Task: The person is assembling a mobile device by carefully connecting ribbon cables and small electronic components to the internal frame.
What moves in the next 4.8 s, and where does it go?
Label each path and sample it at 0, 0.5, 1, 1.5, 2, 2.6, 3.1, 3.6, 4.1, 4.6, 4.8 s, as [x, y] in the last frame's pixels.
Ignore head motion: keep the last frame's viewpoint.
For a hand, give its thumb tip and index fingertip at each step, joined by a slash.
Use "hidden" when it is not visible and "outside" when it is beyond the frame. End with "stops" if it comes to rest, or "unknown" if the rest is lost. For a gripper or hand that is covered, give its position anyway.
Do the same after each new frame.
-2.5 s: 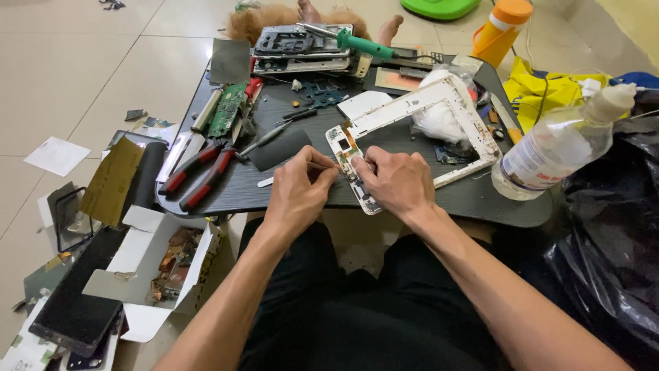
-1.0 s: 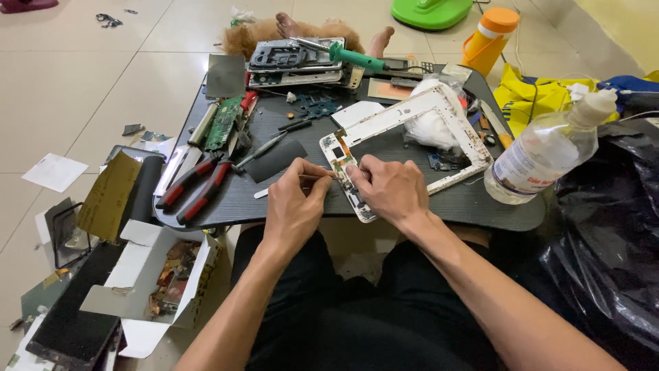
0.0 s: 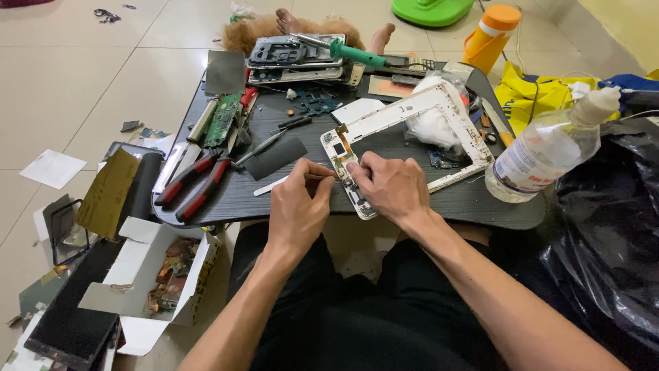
curved metal tweezers: [278, 183] [278, 183] [278, 183] [278, 183] [284, 193] [295, 192] [310, 196] [313, 196] [325, 200] [333, 201] [335, 201]
straight slim metal tweezers: [318, 177] [298, 171] [298, 171] [298, 171] [287, 157] [280, 166] stops
tiny cotton wad: hidden hidden hidden hidden hidden [325, 180] [336, 175] [342, 178] [345, 183] stops
left hand: [329, 180]/[330, 175] [281, 167]/[285, 161] [266, 167]/[281, 158] [273, 158]/[281, 152] [282, 146]/[278, 145] [304, 187]/[312, 198] [318, 191]/[322, 188] [316, 194]/[320, 192] [324, 198]/[330, 197] [335, 192]/[338, 201] [335, 191]/[338, 200]
right hand: [348, 164]/[367, 182] [350, 161]/[367, 181] [353, 154]/[371, 170] [353, 157]/[370, 163] [292, 200]/[297, 192] [329, 184]/[325, 173] [341, 178]/[336, 179] [342, 179]/[342, 176] [347, 181]/[344, 178] [502, 159]/[597, 170] [499, 151]/[574, 132]

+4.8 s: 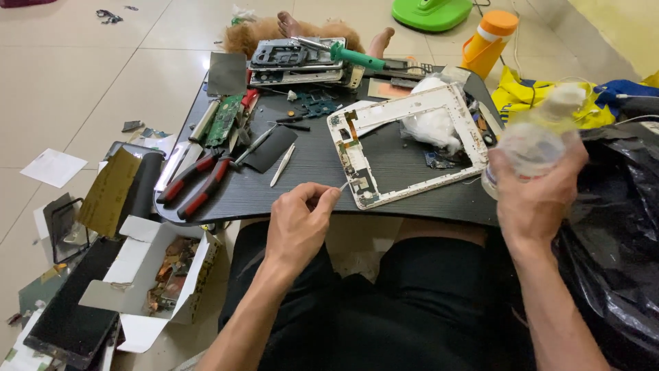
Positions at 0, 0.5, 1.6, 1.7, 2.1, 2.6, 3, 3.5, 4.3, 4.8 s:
clear plastic squeeze bottle: [535, 147] [434, 173] [429, 177] [429, 177] [431, 178] [458, 155] [538, 158] stops
curved metal tweezers: [338, 192] [338, 182] [340, 186] [340, 187] [340, 188] [338, 185] [326, 176] [316, 184] [319, 179] [328, 176]
tiny cotton wad: [347, 178] [348, 176] [355, 178] [355, 178] [355, 180] [349, 176] [340, 165] [330, 177] [334, 171] [340, 170]
left hand: [335, 190]/[338, 199] [336, 180]/[340, 193] [336, 185]/[339, 197] [337, 186]/[340, 198] [337, 186]/[340, 200] [334, 185]/[337, 196] [319, 180]/[325, 189] [315, 189]/[314, 191] [317, 181]/[317, 186] [324, 178]/[324, 181]
right hand: [495, 152]/[566, 134] [425, 195]/[443, 143] [438, 199]/[427, 150] [440, 196]/[427, 150] [441, 195]/[427, 151] [432, 177]/[489, 134] [503, 161]/[574, 149] [399, 179]/[395, 172] [352, 158]/[366, 170] [351, 154]/[370, 175]

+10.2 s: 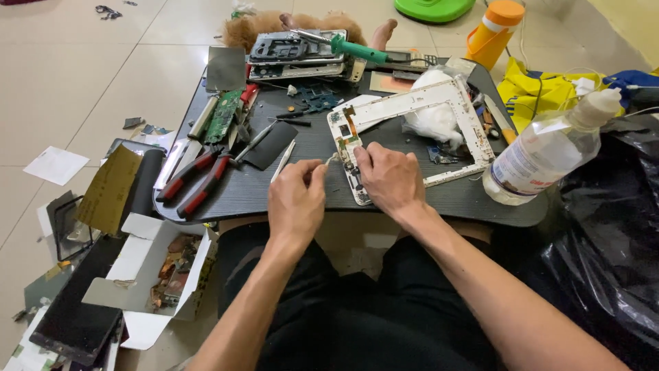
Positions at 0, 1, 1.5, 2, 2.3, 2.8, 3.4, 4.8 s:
tiny cotton wad: [337, 156] [342, 162] [343, 163] [345, 165] [345, 165] [345, 168] [345, 162] [344, 161]
right hand: [356, 151]/[370, 170] [349, 149]/[370, 164] [349, 149]/[370, 164] [347, 152]/[368, 164] [348, 150]/[369, 164] [348, 151]/[369, 164] [339, 174]/[351, 157] [351, 155]/[360, 141]

